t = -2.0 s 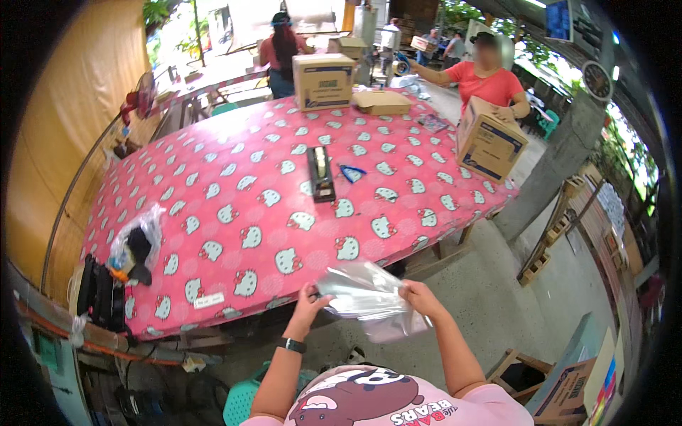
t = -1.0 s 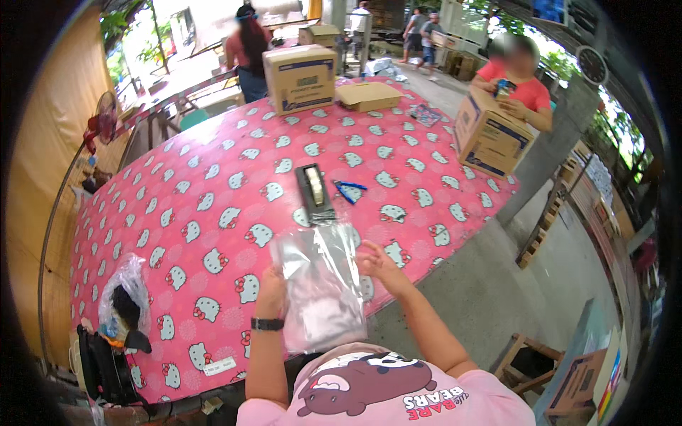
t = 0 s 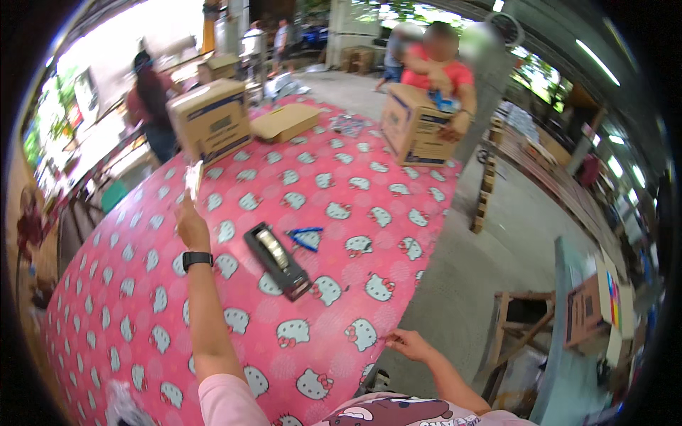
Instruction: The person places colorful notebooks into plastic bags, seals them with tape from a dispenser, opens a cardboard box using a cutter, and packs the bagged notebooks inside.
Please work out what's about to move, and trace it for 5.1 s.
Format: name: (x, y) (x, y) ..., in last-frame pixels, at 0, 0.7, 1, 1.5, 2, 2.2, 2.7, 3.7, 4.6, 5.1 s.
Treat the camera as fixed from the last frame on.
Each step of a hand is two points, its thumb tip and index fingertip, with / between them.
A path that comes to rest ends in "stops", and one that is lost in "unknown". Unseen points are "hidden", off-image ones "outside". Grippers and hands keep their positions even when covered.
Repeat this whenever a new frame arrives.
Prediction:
clear plastic bag: (194, 181) (236, 240) stops
left hand: (192, 215)/(186, 195) (500, 318)/(520, 313) unknown
right hand: (387, 344)/(384, 337) (431, 347)/(429, 338) (496, 365)/(496, 357) (527, 387)/(526, 383) (599, 355)/(601, 351) (607, 350)/(609, 347) (601, 332)/(608, 329) (618, 303)/(620, 302) (609, 290)/(603, 295) (610, 285)/(605, 289)

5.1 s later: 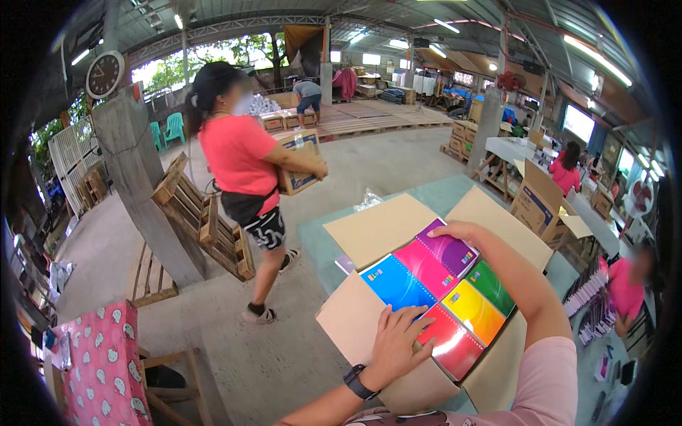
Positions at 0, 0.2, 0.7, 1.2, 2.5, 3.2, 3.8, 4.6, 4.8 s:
stack of purple notebooks: (448, 246) (447, 247) (450, 246) (449, 248) (509, 358) outside hidden hidden hidden
left hand: (433, 339)/(432, 319) (430, 340)/(430, 320) (433, 342)/(431, 321) (432, 342)/(431, 321) (419, 336)/(416, 312) outside unknown
right hand: (429, 235)/(428, 240) (429, 234)/(428, 239) (436, 232)/(432, 239) (440, 238)/(435, 248) (544, 342)/(522, 322) outside unknown

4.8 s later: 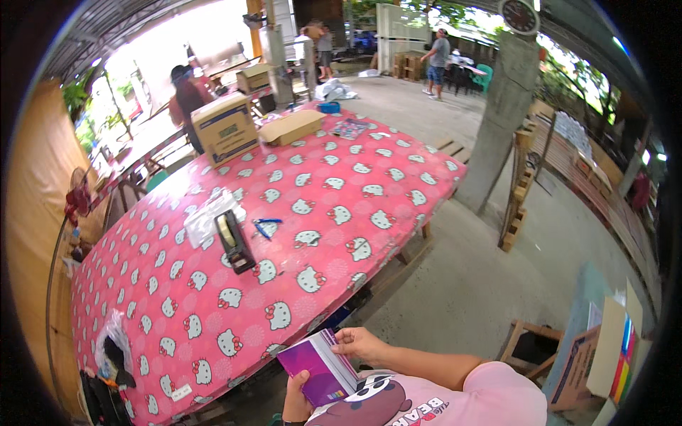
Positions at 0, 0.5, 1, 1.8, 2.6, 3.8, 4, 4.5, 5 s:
stack of purple notebooks: (318, 370) (218, 344) (218, 329) (182, 319) (162, 311) hidden hidden hidden hidden
single purple spiral notebook: hidden (232, 339) (238, 321) (234, 301) (267, 320) (473, 374) (490, 364) (542, 377) (576, 383)
left hand: (300, 370)/(311, 357) (227, 335)/(248, 320) (203, 325)/(219, 313) (169, 323)/(181, 313) (161, 309)/(168, 297) (469, 365)/(478, 356) (488, 352)/(495, 345) (556, 344)/(559, 343) (580, 376)/(582, 380)
right hand: (331, 346)/(330, 342) (232, 350)/(229, 327) (248, 321)/(250, 311) (241, 298)/(245, 291) (274, 318)/(278, 312) outside unknown

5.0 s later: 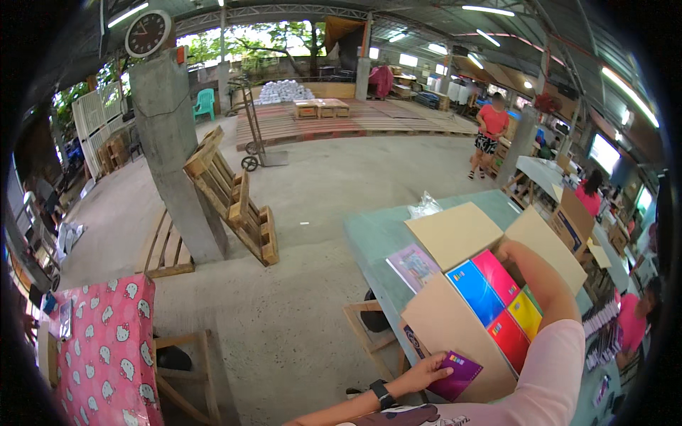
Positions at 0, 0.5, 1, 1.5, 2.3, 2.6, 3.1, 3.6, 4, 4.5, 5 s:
single purple spiral notebook: (455, 376) (410, 332) (370, 331) (364, 338) (358, 339) (340, 350) outside outside outside hidden hidden
stack of purple notebooks: hidden hidden hidden hidden (535, 228) (549, 219) (421, 409) outside outside hidden hidden
left hand: (451, 370)/(460, 362) (402, 326)/(411, 317) (359, 323)/(364, 314) (354, 329)/(359, 319) (346, 331)/(351, 320) (328, 339)/(333, 329) (354, 415)/(355, 400) outside outside unknown
right hand: (493, 258)/(493, 255) (493, 271)/(492, 270) (490, 275)/(487, 272) (488, 280)/(485, 278) (554, 227)/(548, 195) (577, 217)/(572, 175) (429, 412)/(436, 342) outside outside unknown

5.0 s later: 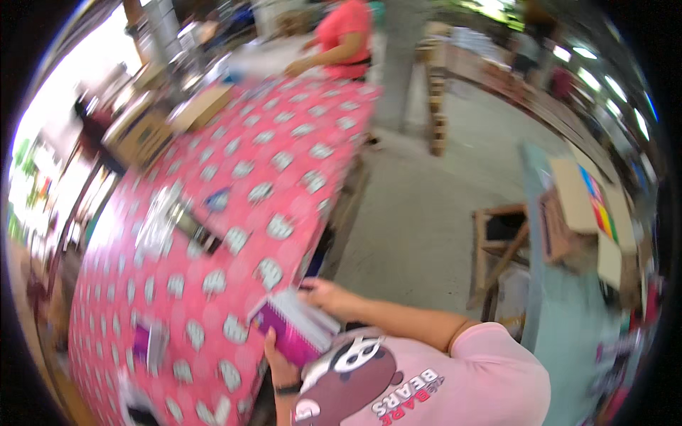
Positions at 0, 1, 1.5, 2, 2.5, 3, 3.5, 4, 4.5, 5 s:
single purple spiral notebook: (286, 333) (171, 359) (178, 356) (180, 367) (178, 351) (163, 348) hidden hidden hidden hidden
stack of purple notebooks: (294, 326) (149, 361) (157, 356) (151, 373) (153, 357) (149, 352) hidden hidden hidden hidden
left hand: (272, 328)/(287, 314) (170, 357)/(155, 340) (179, 362)/(165, 335) (181, 368)/(168, 337) (150, 355)/(134, 343) (172, 379)/(170, 374) (179, 306)/(161, 302) (519, 228)/(520, 215) (568, 258)/(588, 242) (575, 245)/(585, 246)
right hand: (301, 296)/(297, 290) (252, 322)/(244, 317) (247, 339)/(245, 332) (222, 349)/(212, 323) (178, 343)/(183, 334) (179, 346)/(180, 326) (373, 292)/(372, 291) (594, 283)/(589, 281) (608, 212)/(608, 211) (589, 233)/(588, 235)

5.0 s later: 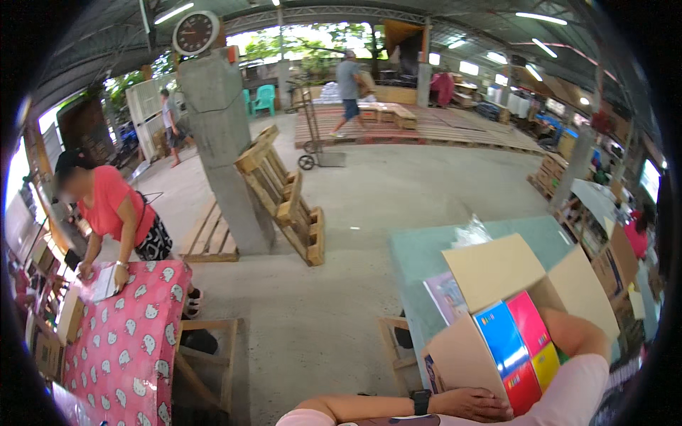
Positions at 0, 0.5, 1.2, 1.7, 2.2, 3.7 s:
left hand: (482, 417)/(501, 416) (435, 363)/(442, 347) (326, 346)/(320, 333) (336, 346)/(331, 332) (337, 348)/(331, 334) (312, 271)/(292, 216)
right hand: (527, 312)/(526, 310) (527, 319)/(527, 317) (510, 312)/(510, 308) (514, 318)/(513, 311) (520, 328)/(519, 318) (518, 263)/(511, 197)

